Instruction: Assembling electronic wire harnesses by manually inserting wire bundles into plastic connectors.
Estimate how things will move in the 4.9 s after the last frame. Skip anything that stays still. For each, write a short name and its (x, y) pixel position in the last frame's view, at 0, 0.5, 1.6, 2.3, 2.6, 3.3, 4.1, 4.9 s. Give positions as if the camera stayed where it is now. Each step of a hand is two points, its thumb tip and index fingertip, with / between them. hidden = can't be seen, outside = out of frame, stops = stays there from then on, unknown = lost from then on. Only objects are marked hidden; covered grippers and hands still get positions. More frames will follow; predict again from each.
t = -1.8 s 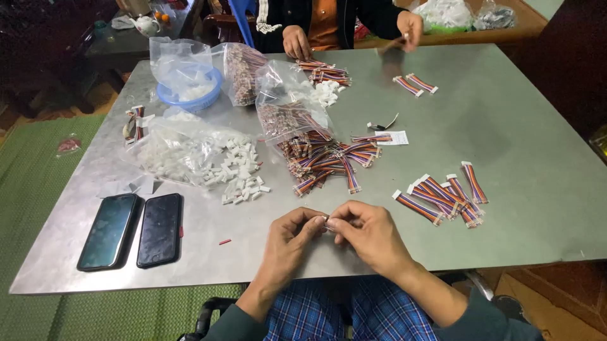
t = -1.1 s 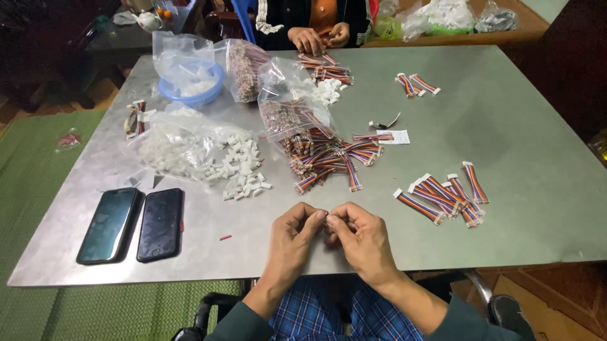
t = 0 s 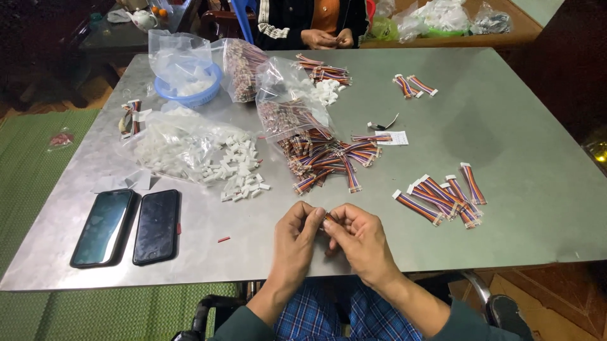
multicolored wire harness with white plug: (329, 219) (333, 219) (412, 213) stops
multicolored wire bundle: hidden hidden (329, 216) (339, 218) (344, 228) (332, 226) (340, 219) (342, 215)
left hand: (321, 209)/(319, 227) (326, 213)/(326, 223) (327, 233)/(311, 220) (338, 241)/(322, 221) (342, 245)/(333, 229) (327, 219)/(320, 235) (305, 210)/(309, 203) (323, 217)/(323, 211)
right hand: (324, 222)/(326, 229) (331, 224)/(332, 228) (343, 222)/(340, 216) (330, 228)/(337, 239) (336, 221)/(352, 239) (328, 229)/(326, 236) (337, 220)/(334, 223) (342, 215)/(342, 223)

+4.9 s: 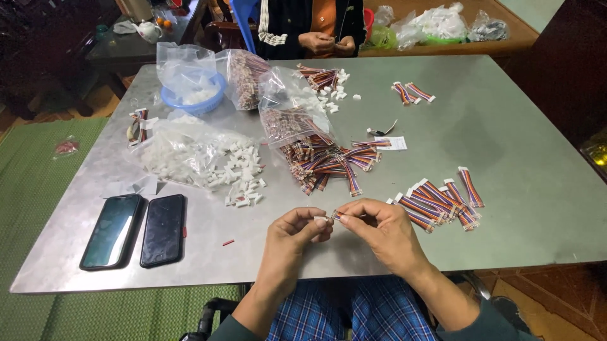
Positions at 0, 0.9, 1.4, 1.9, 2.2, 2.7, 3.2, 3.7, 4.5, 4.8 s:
multicolored wire bundle: (343, 218) (339, 221) (338, 226) stops
small white plastic connector: (321, 221) (325, 220) (329, 223) stops
right hand: (343, 218)/(343, 227) (334, 223)/(332, 230) (336, 224)/(339, 235) (333, 229)/(343, 241) (334, 230)/(340, 237) (332, 225)/(343, 235) (337, 229)/(344, 239) (333, 228)/(344, 237) (328, 231)/(337, 239) (331, 231)/(339, 237)

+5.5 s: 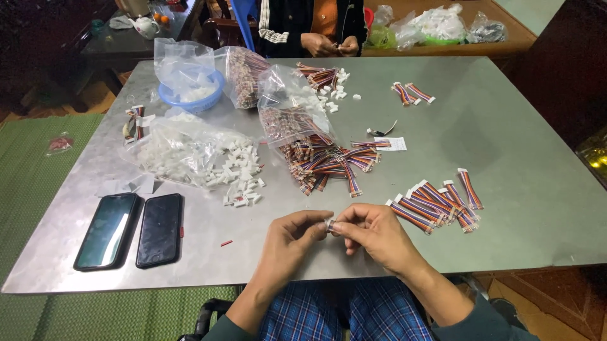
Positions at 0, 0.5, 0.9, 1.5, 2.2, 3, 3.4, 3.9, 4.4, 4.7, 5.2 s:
multicolored wire bundle: (336, 226) (331, 226) (331, 225) (333, 228) (337, 231) (412, 200) (429, 190) stops
small white plastic connector: (329, 224) (327, 221) (327, 220) (328, 224) (365, 209) (397, 196) (427, 172) stops
multicolored wire bundle: hidden hidden hidden hidden hidden (320, 193) (345, 219) (334, 217) (335, 217) (338, 218) (345, 229)
left hand: (325, 226)/(332, 216) (325, 220)/(329, 228) (322, 216)/(323, 234) (323, 217)/(326, 230) (332, 223)/(333, 237) (328, 205)/(327, 194) (341, 243)/(332, 240) (329, 233)/(333, 238) (333, 235)/(332, 244) (337, 238)/(335, 247) (343, 249)/(343, 253)
right hand: (332, 226)/(333, 229) (330, 226)/(331, 232) (329, 223)/(329, 233) (327, 230)/(331, 237) (333, 234)/(337, 240) (398, 207)/(398, 194) (336, 219)/(346, 231) (327, 229)/(332, 236) (327, 231)/(334, 239) (330, 229)/(343, 240) (337, 221)/(352, 233)

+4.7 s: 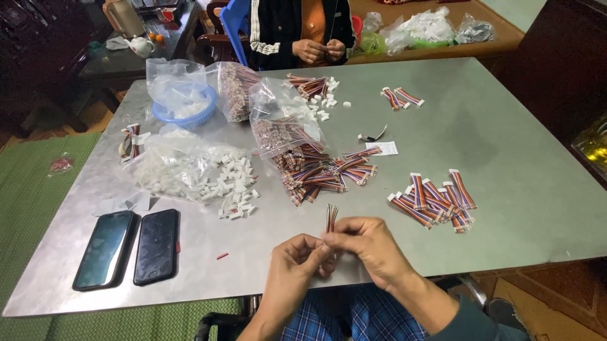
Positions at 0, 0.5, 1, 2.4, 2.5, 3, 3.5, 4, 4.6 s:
multicolored wire bundle: (330, 225) (337, 236) (331, 260) (340, 266) (339, 265) (343, 269) (319, 236) (328, 230) (332, 230)
left hand: (330, 245)/(329, 255) (337, 256)/(337, 261) (322, 234)/(322, 240) (327, 238)/(325, 240) (325, 237)/(324, 241) (329, 242)/(329, 246) (314, 230)/(309, 242) (253, 213)/(246, 210) (312, 229)/(313, 217)
right hand: (322, 237)/(336, 247) (330, 229)/(345, 239) (319, 246)/(328, 255) (323, 248)/(336, 254) (321, 248)/(334, 254) (325, 251)/(341, 256) (318, 240)/(319, 245) (327, 232)/(329, 240) (329, 232)/(327, 238)

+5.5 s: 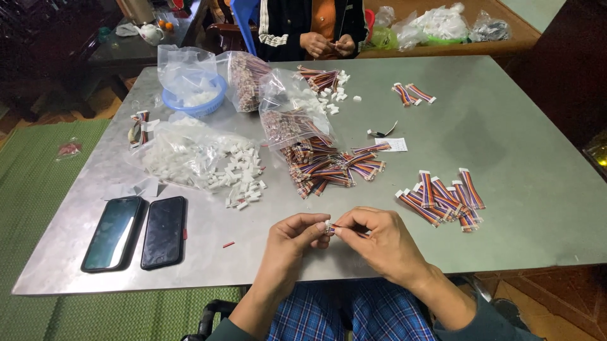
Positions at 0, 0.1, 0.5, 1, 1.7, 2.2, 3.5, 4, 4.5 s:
multicolored wire bundle: (345, 230) (345, 230) (340, 233) (340, 234) (336, 224) (331, 230) (332, 229) (332, 229) (351, 215)
small white plastic connector: (328, 226) (329, 226) (332, 230) (332, 229) (329, 222) (321, 216) hidden (318, 215) (317, 214)
left hand: (325, 226)/(329, 219) (327, 227)/(331, 219) (329, 230)/(335, 223) (331, 231)/(334, 223) (333, 227)/(330, 223) (325, 222)/(324, 228) (327, 221)/(327, 230) (331, 224)/(329, 234) (315, 221)/(315, 203)
right hand: (338, 230)/(336, 237) (338, 229)/(339, 239) (340, 232)/(343, 243) (340, 235)/(344, 247) (329, 226)/(333, 236) (325, 236)/(331, 244) (331, 229)/(333, 239) (333, 229)/(332, 239) (351, 213)/(351, 221)

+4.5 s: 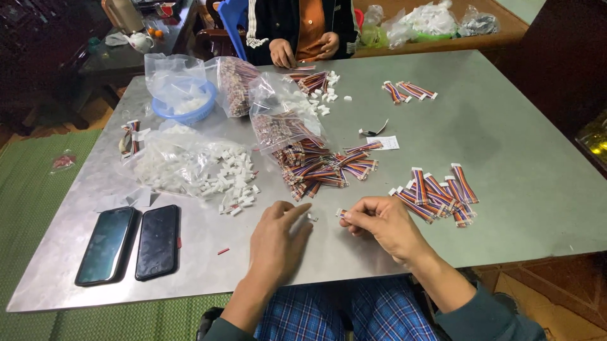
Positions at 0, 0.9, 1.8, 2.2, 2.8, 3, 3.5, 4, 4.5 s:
multicolored wire bundle: (345, 216) (336, 227) (341, 229) (337, 230) (335, 227) stops
small white plastic connector: (312, 217) (320, 223) (324, 225) stops
left hand: (310, 224)/(309, 206) (315, 219)/(322, 214) (320, 221)/(326, 216) (323, 223)/(330, 219) stops
right hand: (345, 214)/(345, 222) (332, 227)/(329, 235) (332, 228)/(331, 232) (336, 227)/(338, 239) (334, 226)/(337, 236) (337, 228)/(337, 233) (335, 227)/(336, 232) (329, 231)/(333, 233) (331, 228)/(330, 230)

